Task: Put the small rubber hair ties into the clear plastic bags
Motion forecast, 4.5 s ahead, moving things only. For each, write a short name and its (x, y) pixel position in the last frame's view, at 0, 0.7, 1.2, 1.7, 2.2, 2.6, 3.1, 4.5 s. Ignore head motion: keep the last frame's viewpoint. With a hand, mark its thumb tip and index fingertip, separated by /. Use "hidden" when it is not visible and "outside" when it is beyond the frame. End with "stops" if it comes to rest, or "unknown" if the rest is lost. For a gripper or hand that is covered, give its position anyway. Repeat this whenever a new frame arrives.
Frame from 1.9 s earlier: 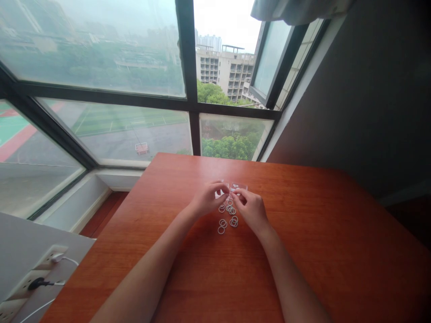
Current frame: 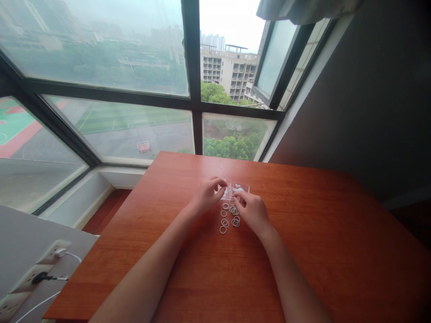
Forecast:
small rubber hair tie: (225, 206) (225, 206) (225, 206) (225, 207) (227, 207) (226, 209) (226, 210) (233, 197)
left hand: (224, 189)/(227, 188) (230, 196)/(233, 197) (221, 185)/(222, 185) (219, 184)/(221, 184) (217, 185)/(220, 184) (217, 185)/(221, 184) (217, 186)/(221, 184) (230, 199)/(233, 200)
right hand: (235, 199)/(232, 198) (237, 197)/(234, 196) (235, 200)/(233, 199) (229, 210)/(226, 210) (229, 207)/(228, 208) (230, 211)/(228, 211) (228, 211)/(225, 213) (236, 201)/(234, 200)

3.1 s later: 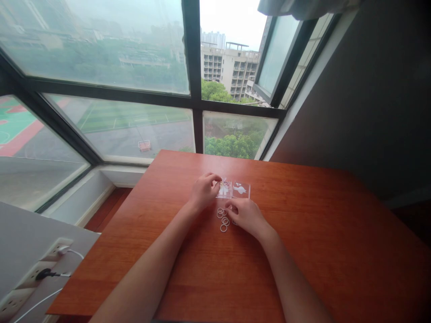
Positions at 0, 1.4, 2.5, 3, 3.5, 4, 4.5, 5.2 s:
small rubber hair tie: (226, 208) (234, 196) hidden hidden hidden hidden hidden hidden
small rubber hair tie: hidden hidden (235, 215) (234, 200) (237, 193) (234, 190) hidden hidden
left hand: (218, 184)/(222, 183) (230, 197)/(234, 198) (219, 184)/(223, 183) (221, 185)/(225, 184) (235, 195)/(237, 195) (231, 192)/(233, 193) (223, 183)/(225, 183) (216, 182)/(220, 182)
right hand: (228, 210)/(226, 211) (236, 199)/(235, 198) (238, 217)/(235, 217) (236, 205)/(235, 207) (240, 193)/(239, 195) (241, 194)/(239, 193) (239, 198)/(236, 198) (238, 211)/(235, 209)

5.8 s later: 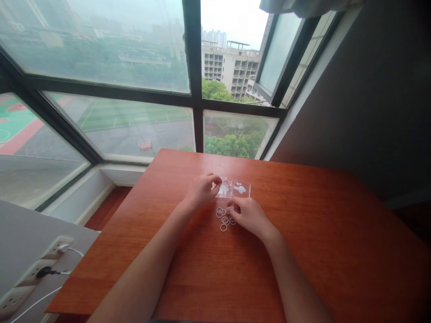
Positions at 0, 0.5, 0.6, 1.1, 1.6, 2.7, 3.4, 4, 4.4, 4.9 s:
small rubber hair tie: hidden hidden hidden (232, 204) (232, 201) (231, 200) (231, 201) (233, 192) (224, 185) hidden
left hand: (218, 185)/(221, 185) (217, 185)/(221, 186) (217, 185)/(221, 186) (218, 185)/(221, 186) (222, 187)/(225, 188) (217, 187)/(218, 187) (220, 186)/(222, 186) (233, 192)/(233, 195) (224, 187)/(224, 189) (217, 186)/(218, 188)
right hand: (229, 209)/(228, 209) (224, 213)/(223, 214) (225, 212)/(223, 214) (237, 209)/(232, 206) (235, 202)/(234, 203) (234, 203)/(232, 202) (236, 202)/(235, 204) stops

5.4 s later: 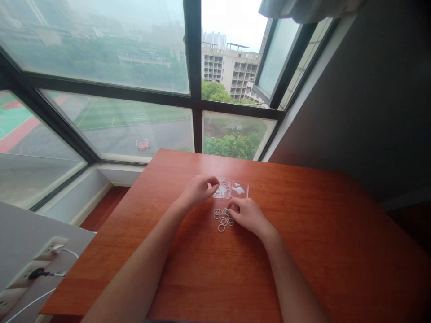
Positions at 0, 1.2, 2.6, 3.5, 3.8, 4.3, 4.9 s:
small rubber hair tie: (228, 211) (232, 195) hidden hidden hidden hidden hidden
small rubber hair tie: hidden hidden (226, 213) (231, 195) (220, 189) hidden hidden
small rubber hair tie: hidden (231, 222) (231, 222) (231, 222) (231, 222) (231, 222) (232, 213)
left hand: (217, 187)/(218, 188) (231, 196)/(232, 198) (214, 188)/(216, 188) (230, 197)/(230, 200) (218, 190)/(219, 193) (212, 186)/(213, 187) (215, 187)/(216, 188)
right hand: (231, 211)/(228, 211) (234, 197)/(235, 199) (229, 214)/(227, 213) (233, 198)/(233, 199) (235, 199)/(233, 198) (235, 216)/(233, 219) (234, 213)/(232, 215)

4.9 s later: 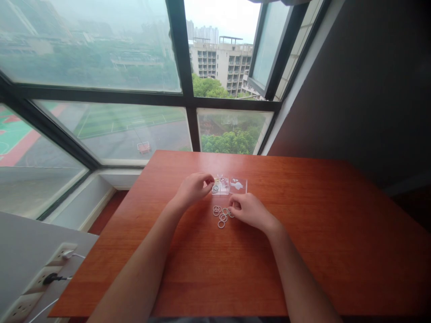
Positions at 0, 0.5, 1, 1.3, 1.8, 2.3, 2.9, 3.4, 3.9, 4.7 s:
small rubber hair tie: (230, 209) (230, 187) (225, 187) hidden hidden hidden hidden hidden hidden hidden
small rubber hair tie: (231, 214) (231, 214) (231, 214) (231, 214) (231, 214) (230, 213) (230, 192) (218, 185) hidden hidden
small rubber hair tie: (225, 211) (225, 211) (225, 211) (225, 211) (225, 211) (225, 211) (225, 211) (225, 211) (225, 209) (228, 192)
left hand: (212, 184)/(214, 186) (226, 188)/(226, 189) (224, 189)/(224, 192) (215, 183)/(216, 185) (213, 184)/(215, 184) (214, 184)/(215, 186) (230, 192)/(230, 195) (217, 186)/(218, 189) (213, 186)/(214, 187) (226, 190)/(226, 194)
right hand: (233, 209)/(231, 211) (236, 192)/(235, 192) (234, 192)/(233, 192) (234, 194)/(233, 194) (236, 202)/(232, 203) (234, 212)/(234, 215) (233, 194)/(233, 194) (233, 197)/(231, 197) (228, 208)/(228, 209) (232, 194)/(231, 194)

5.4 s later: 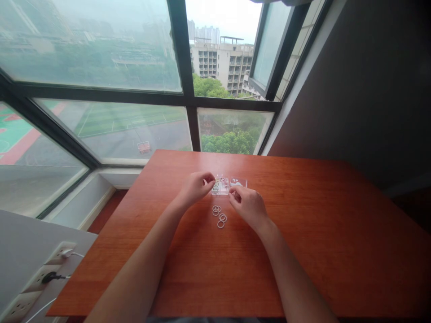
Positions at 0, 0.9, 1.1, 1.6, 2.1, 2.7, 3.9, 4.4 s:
small rubber hair tie: (215, 209) (215, 209) (216, 210) (222, 204) (225, 199) (227, 196) (220, 183) hidden
right hand: (232, 195)/(231, 196) (223, 208)/(222, 206) (220, 211)/(218, 211) (226, 206)/(227, 208) (229, 202)/(227, 205) (229, 199)/(226, 199) (232, 194)/(229, 193) (227, 207)/(225, 208)

